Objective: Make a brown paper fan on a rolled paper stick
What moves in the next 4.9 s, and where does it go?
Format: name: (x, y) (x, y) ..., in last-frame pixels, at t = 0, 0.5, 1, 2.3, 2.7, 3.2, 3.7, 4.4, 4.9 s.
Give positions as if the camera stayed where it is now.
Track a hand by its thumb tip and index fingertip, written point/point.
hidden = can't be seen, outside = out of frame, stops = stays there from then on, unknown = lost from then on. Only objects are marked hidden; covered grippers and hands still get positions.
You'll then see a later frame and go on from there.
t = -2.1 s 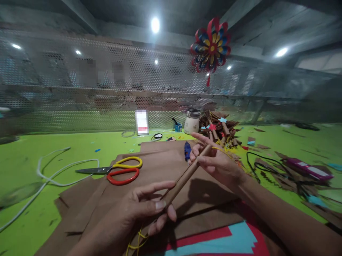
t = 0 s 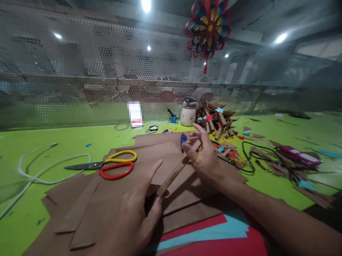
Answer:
brown pleated paper fan on rolled paper stick with yellow string: (169, 181) (168, 181) (169, 173) (162, 177) (162, 178) (167, 174) (168, 172) (162, 179) (162, 174)
left hand: (164, 193)/(160, 162) (165, 192)/(158, 162) (163, 191)/(155, 161) (160, 193)/(154, 175) (162, 194)/(153, 174) (163, 198)/(157, 174) (161, 189)/(158, 171) (162, 188)/(157, 179) (156, 184)/(153, 177)
right hand: (184, 144)/(192, 124) (190, 142)/(191, 127) (200, 134)/(196, 125) (192, 157)/(188, 135) (181, 187)/(168, 169) (173, 210)/(158, 191) (178, 200)/(162, 184) (186, 162)/(180, 144) (201, 133)/(199, 127)

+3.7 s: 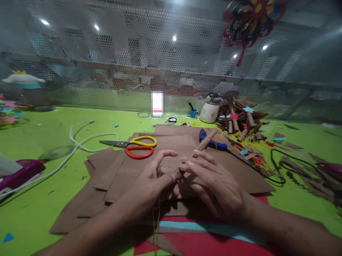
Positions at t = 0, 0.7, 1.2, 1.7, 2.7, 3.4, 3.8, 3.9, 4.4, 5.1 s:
brown pleated paper fan on rolled paper stick with yellow string: (190, 158) (184, 163) (184, 159) (172, 160) (166, 145) (173, 164) (163, 155) (162, 157) (168, 165) (167, 163)
left hand: (183, 172)/(178, 157) (184, 171)/(178, 163) (179, 166)/(174, 161) (169, 154)/(172, 156) (167, 150)/(166, 140) (161, 160)/(160, 158) (145, 158)/(151, 161) (145, 161)/(150, 163) (156, 166)/(153, 173) (155, 166)/(149, 175)
right hand: (198, 186)/(186, 167) (208, 153)/(206, 133) (228, 127)/(226, 121) (212, 138)/(217, 154) (229, 125)/(231, 135) (212, 151)/(208, 151) (203, 162)/(198, 160) (205, 156)/(198, 156) (197, 175)/(194, 171) (198, 161)/(197, 159)

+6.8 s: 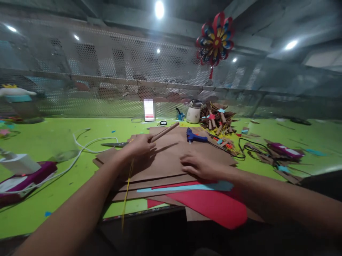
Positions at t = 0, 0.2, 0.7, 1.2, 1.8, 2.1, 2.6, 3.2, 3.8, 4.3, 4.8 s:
brown pleated paper fan on rolled paper stick with yellow string: (158, 136) (160, 140) (157, 136) (158, 139) (157, 142) (162, 144) (167, 148) (164, 150) (153, 127) (173, 146) (187, 148)
left hand: (155, 146)/(156, 143) (156, 149)/(155, 150) (154, 144)/(154, 146) (155, 146)/(154, 147) (156, 148)/(152, 150) (157, 149)/(155, 151) (166, 152)/(164, 152) (158, 153)/(156, 152) (110, 124)/(119, 116) (123, 129)/(128, 132) (119, 124)/(125, 126)
right hand: (185, 172)/(186, 172) (213, 155)/(233, 173) (191, 153)/(186, 158) (183, 163)/(178, 160) (174, 229)/(177, 232) (193, 151)/(198, 160) (177, 153)/(176, 154) (183, 156)/(184, 157) (175, 129)/(173, 138) (198, 154)/(193, 159) (209, 155)/(204, 157)

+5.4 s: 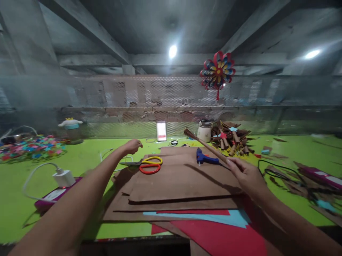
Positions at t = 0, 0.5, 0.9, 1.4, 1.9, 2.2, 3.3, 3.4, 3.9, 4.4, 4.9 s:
brown pleated paper fan on rolled paper stick with yellow string: (209, 148) (214, 143) (204, 139) (205, 141) (201, 146) (193, 145) (186, 149) (184, 148) (176, 150) (173, 153) (173, 150)
right hand: (227, 163)/(225, 163) (234, 161)/(231, 162) (229, 168)/(225, 161) (234, 170)/(233, 157) (231, 172)/(231, 161) (220, 173)/(217, 162) (201, 120)/(198, 129) (201, 124)/(199, 133) (187, 157)/(190, 166) (179, 166)/(182, 174) (195, 159)/(195, 155)

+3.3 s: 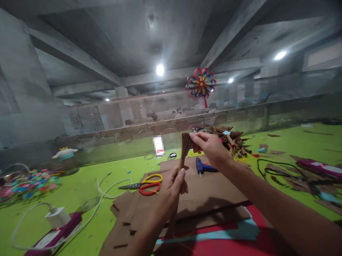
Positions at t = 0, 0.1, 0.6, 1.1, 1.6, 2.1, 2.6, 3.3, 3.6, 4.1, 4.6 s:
brown pleated paper fan on rolled paper stick with yellow string: (181, 165) (179, 164) (172, 168) (170, 171) (170, 167) (177, 171) (171, 168) (172, 171) (169, 182) (171, 175) (165, 170)
left hand: (185, 170)/(189, 170) (182, 170)/(186, 168) (170, 168)/(173, 174) (169, 168)/(171, 177) (173, 171)/(175, 171) (183, 180)/(183, 174) (170, 168)/(178, 173) (170, 170)/(174, 173) (169, 173)/(174, 168) (171, 180)/(182, 176) (167, 167)/(175, 167)
right hand: (190, 135)/(190, 142) (191, 138)/(192, 146) (184, 172)/(188, 181) (178, 183)/(182, 191) (192, 174)/(193, 168) (187, 145)/(192, 153) (189, 167)/(192, 169) (177, 181)/(180, 185) (195, 158)/(191, 150) (183, 162)/(180, 163) (179, 173)/(177, 181)

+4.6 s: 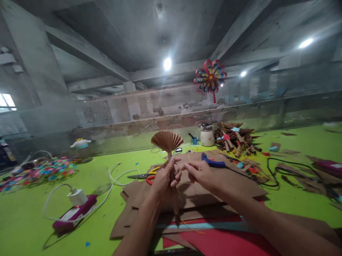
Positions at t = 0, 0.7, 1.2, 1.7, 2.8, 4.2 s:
brown pleated paper fan on rolled paper stick with yellow string: (170, 161) (171, 163) (166, 160) (162, 171) (153, 166) (157, 174)
left hand: (172, 157)/(180, 158) (170, 158)/(177, 164) (167, 156)/(170, 161) (160, 154)/(164, 161) (145, 157)/(151, 158) (185, 190)/(192, 165)
right hand: (184, 164)/(182, 172) (174, 173)/(177, 184) (173, 190)/(176, 204) (168, 208)/(173, 219) unknown

